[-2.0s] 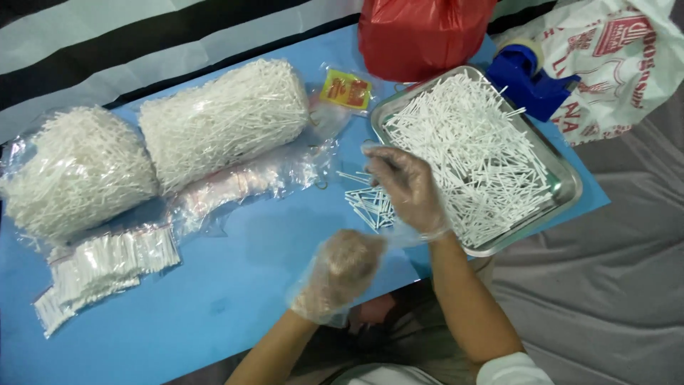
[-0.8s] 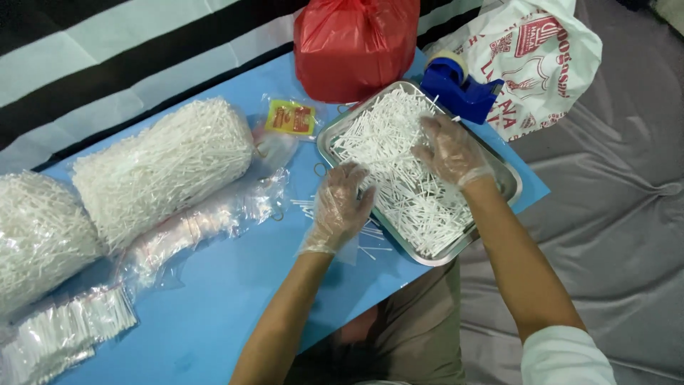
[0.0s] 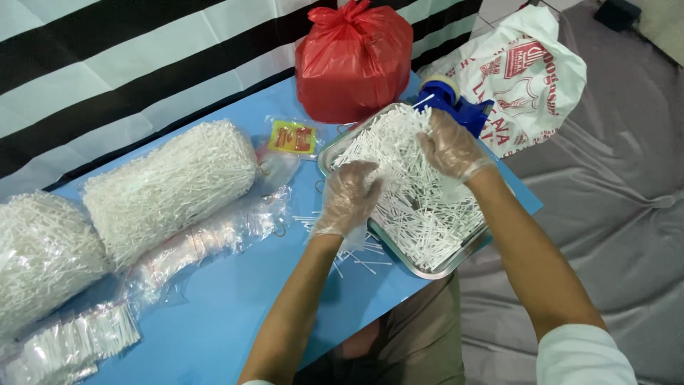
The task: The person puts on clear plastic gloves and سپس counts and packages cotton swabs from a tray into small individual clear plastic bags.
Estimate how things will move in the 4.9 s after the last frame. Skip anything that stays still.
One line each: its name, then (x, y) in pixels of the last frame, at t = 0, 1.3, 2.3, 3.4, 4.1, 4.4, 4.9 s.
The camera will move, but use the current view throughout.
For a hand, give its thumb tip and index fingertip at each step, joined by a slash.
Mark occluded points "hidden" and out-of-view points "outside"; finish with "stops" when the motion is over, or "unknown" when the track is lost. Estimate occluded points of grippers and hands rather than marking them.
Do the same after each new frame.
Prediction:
loose heap of cotton swabs: (393, 152) (316, 236) (294, 238) (293, 232) stops
left hand: (378, 180)/(373, 162) (296, 243)/(287, 226) (271, 239)/(263, 219) (255, 231)/(275, 226) (274, 237)/(277, 228) (279, 232)/(281, 219) (296, 223)/(300, 227)
right hand: (421, 132)/(429, 121) (332, 221)/(336, 202) (302, 233)/(311, 220) (322, 220)/(332, 222) (318, 209)/(326, 210) (317, 218)/(323, 217) (305, 230)/(303, 226)

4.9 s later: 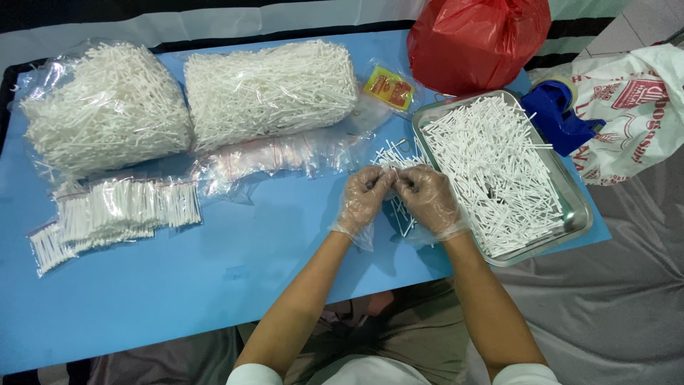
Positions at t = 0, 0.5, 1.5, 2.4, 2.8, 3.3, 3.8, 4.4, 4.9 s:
small bunch of cotton swabs: (390, 174) (372, 173) (316, 160) (302, 152) (302, 147) (301, 159) (293, 200) (282, 207) (280, 203)
left hand: (391, 173)/(390, 178) (376, 169)/(384, 175) (324, 168)/(322, 161) (310, 153)/(308, 169) (315, 152)/(313, 168) (316, 167)/(313, 182) (296, 208)/(294, 214) (292, 220)/(279, 226) (290, 217)/(277, 232)
right hand: (401, 182)/(398, 178) (406, 175)/(407, 164) (327, 166)/(324, 175) (318, 171)/(315, 184) (313, 167)/(316, 188) (307, 180)/(312, 202) (306, 206)/(309, 197) (308, 202)/(296, 195) (307, 207)/(294, 203)

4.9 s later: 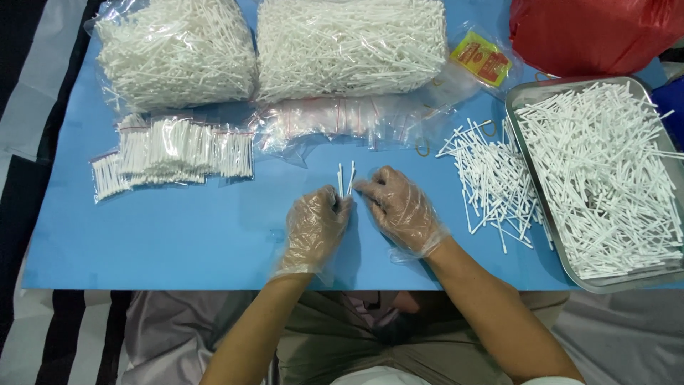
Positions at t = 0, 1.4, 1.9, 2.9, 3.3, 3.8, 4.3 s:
small bunch of cotton swabs: (345, 185) (362, 183) stops
small bunch of cotton swabs: hidden hidden hidden hidden (484, 172) (474, 173) (459, 155)
left hand: (348, 202)/(332, 215) (434, 205)/(422, 198) (465, 195)/(451, 195) (475, 183)/(466, 192) (482, 167)/(483, 179) (481, 169)/(478, 181) (459, 151)/(465, 157)
right hand: (370, 194)/(357, 187) (471, 171)/(478, 167) (506, 185)/(516, 175) (546, 163)/(545, 165) (494, 177)/(489, 180) (476, 186)/(471, 186) (523, 168)/(520, 168)

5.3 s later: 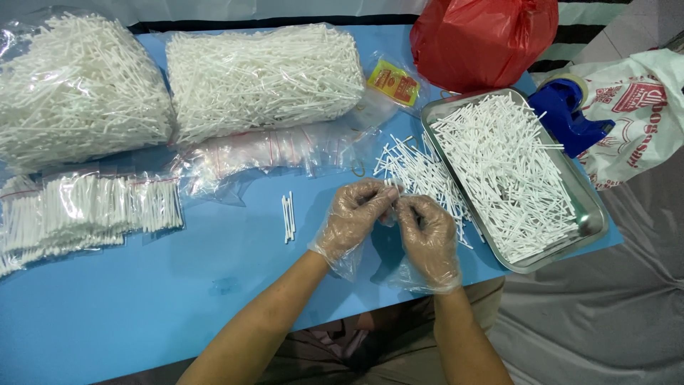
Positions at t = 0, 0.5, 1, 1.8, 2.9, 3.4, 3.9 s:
small bunch of cotton swabs: (393, 190) (397, 194) (379, 188) (375, 187) (383, 187) (379, 204) (300, 208)
left hand: (398, 186)/(395, 203) (400, 194)/(398, 200) (387, 184)/(383, 194) (383, 184)/(380, 190) (389, 182)/(386, 188) (375, 185)/(362, 156) (255, 216)/(253, 207)
right hand: (401, 202)/(396, 213) (392, 208)/(391, 228) (427, 195)/(433, 200) (417, 170)/(423, 167) (381, 198)/(380, 209) (374, 209)/(373, 217) (306, 214)/(316, 228)

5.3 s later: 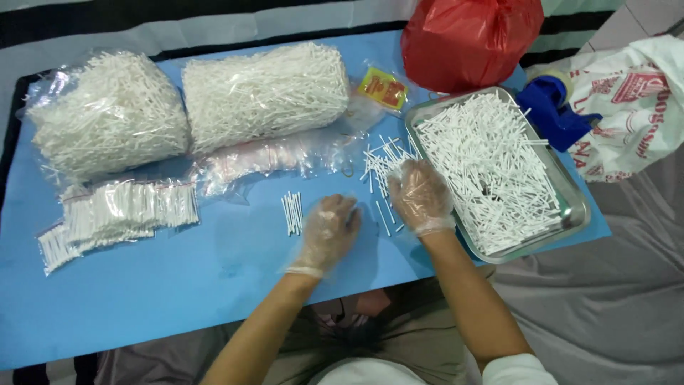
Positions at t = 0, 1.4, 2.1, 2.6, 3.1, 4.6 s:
small bunch of cotton swabs: hidden hidden (381, 182) (386, 187) (384, 185) (340, 194)
left hand: (355, 211)/(354, 205) (390, 188)/(386, 169) (377, 175)/(377, 175) (385, 183)/(375, 203) (382, 188)/(381, 188) (343, 208)/(347, 214)
right hand: (396, 178)/(404, 175) (396, 182)/(403, 188) (391, 188)/(393, 194) (391, 191)/(387, 196) (392, 188)/(386, 189) (338, 188)/(346, 205)

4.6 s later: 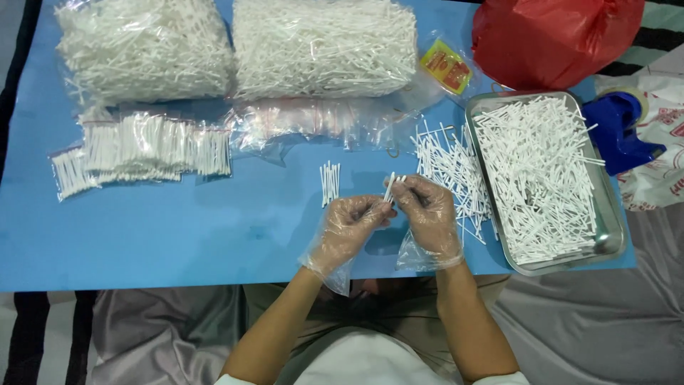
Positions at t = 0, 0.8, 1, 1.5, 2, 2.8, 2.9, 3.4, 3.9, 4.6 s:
small bunch of cotton swabs: (391, 188) (398, 196) (403, 197) (401, 198) (372, 186) (387, 202) (386, 202) (381, 204) (382, 209) (384, 210)
left hand: (391, 205)/(392, 210) (401, 210)/(398, 215) (405, 212)/(401, 217) (403, 211)/(401, 216) (378, 202)/(376, 208) (386, 220)/(388, 227) (385, 221)/(387, 231) (380, 221)/(379, 239) (383, 226)/(379, 237) (382, 228)/(385, 234)
right hand: (391, 182)/(396, 201) (441, 211)/(454, 214) (443, 216)/(450, 221) (443, 213)/(441, 217) (416, 214)/(414, 217) (381, 209)/(382, 220) (381, 211)/(382, 220) (377, 216)/(376, 225) stops

